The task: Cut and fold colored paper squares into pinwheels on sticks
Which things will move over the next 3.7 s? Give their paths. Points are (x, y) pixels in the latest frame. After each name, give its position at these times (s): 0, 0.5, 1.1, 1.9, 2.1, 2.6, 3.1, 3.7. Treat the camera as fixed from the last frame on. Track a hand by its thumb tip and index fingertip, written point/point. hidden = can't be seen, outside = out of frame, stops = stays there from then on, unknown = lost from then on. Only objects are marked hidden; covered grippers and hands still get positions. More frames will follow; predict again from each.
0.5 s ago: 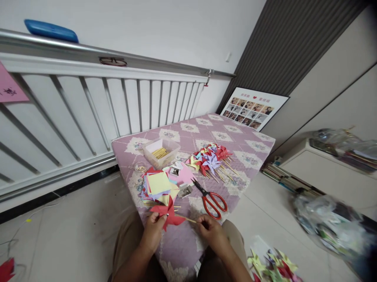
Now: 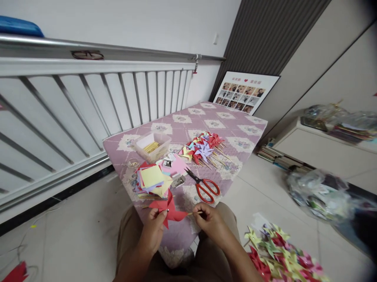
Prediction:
red paper pinwheel: (168, 210) (171, 211) (175, 213) (172, 224) stops
thin wooden stick: (191, 214) (194, 213) (193, 214) (188, 240) (185, 236) (181, 232) stops
left hand: (165, 210)/(164, 210) (169, 211)/(167, 212) (173, 213)/(170, 213) (170, 220)/(171, 220) (169, 220)/(170, 219) (168, 219)/(167, 222) stops
right hand: (195, 213)/(196, 216) (195, 214)/(194, 218) (192, 212)/(193, 214) (177, 219)/(180, 232) (176, 220)/(180, 232) (174, 225)/(179, 234) stops

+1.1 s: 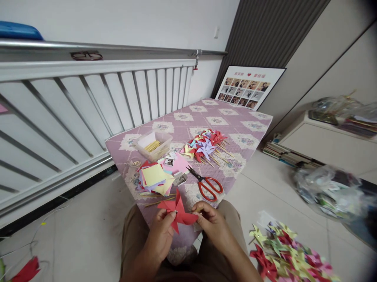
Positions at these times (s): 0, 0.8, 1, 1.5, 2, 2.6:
red paper pinwheel: (177, 211) (173, 223) stops
thin wooden stick: (194, 213) (189, 239) (186, 235) (182, 231) stops
left hand: (174, 211)/(171, 212) (171, 218)/(172, 219) (169, 219)/(171, 218) (168, 218)/(168, 220) stops
right hand: (193, 210)/(194, 213) (177, 218)/(181, 231) (176, 219)/(181, 231) (174, 223)/(180, 233) stops

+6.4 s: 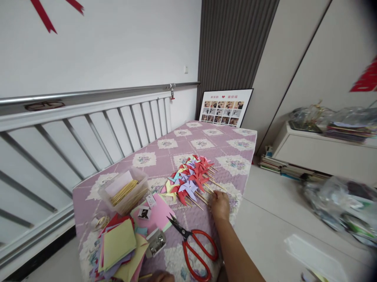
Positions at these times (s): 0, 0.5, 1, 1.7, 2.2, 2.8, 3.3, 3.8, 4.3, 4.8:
yellow paper square: (119, 244) (119, 244) (119, 244) (119, 244) (118, 236) (119, 235) (117, 237) (105, 248) outside outside
right hand: (215, 195)/(211, 192) (215, 194)/(212, 191) (218, 198)/(218, 196) (163, 271)/(163, 265) (159, 273)/(158, 269) (159, 273)/(158, 270) (159, 273)/(159, 270) (155, 278)/(155, 269) outside outside

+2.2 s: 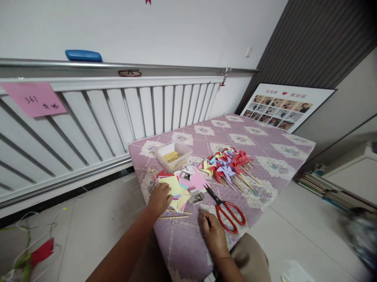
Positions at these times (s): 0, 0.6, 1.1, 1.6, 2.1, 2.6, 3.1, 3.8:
yellow paper square: (171, 186) (171, 186) (169, 186) (172, 187) (201, 226) (204, 222) (199, 220) (183, 211)
left hand: (169, 195)/(172, 191) (169, 193)/(170, 194) (163, 183)/(165, 186) (172, 196)/(176, 196) (187, 232)/(197, 231) (191, 223)/(194, 220) (197, 220)/(198, 219) (180, 213)/(181, 208)
right hand: (203, 217)/(200, 215) (203, 217)/(200, 216) (203, 217)/(201, 216) (204, 217)/(200, 214) (205, 228)/(199, 223) (210, 225)/(204, 220) (205, 227)/(201, 223) (223, 215)/(220, 208)

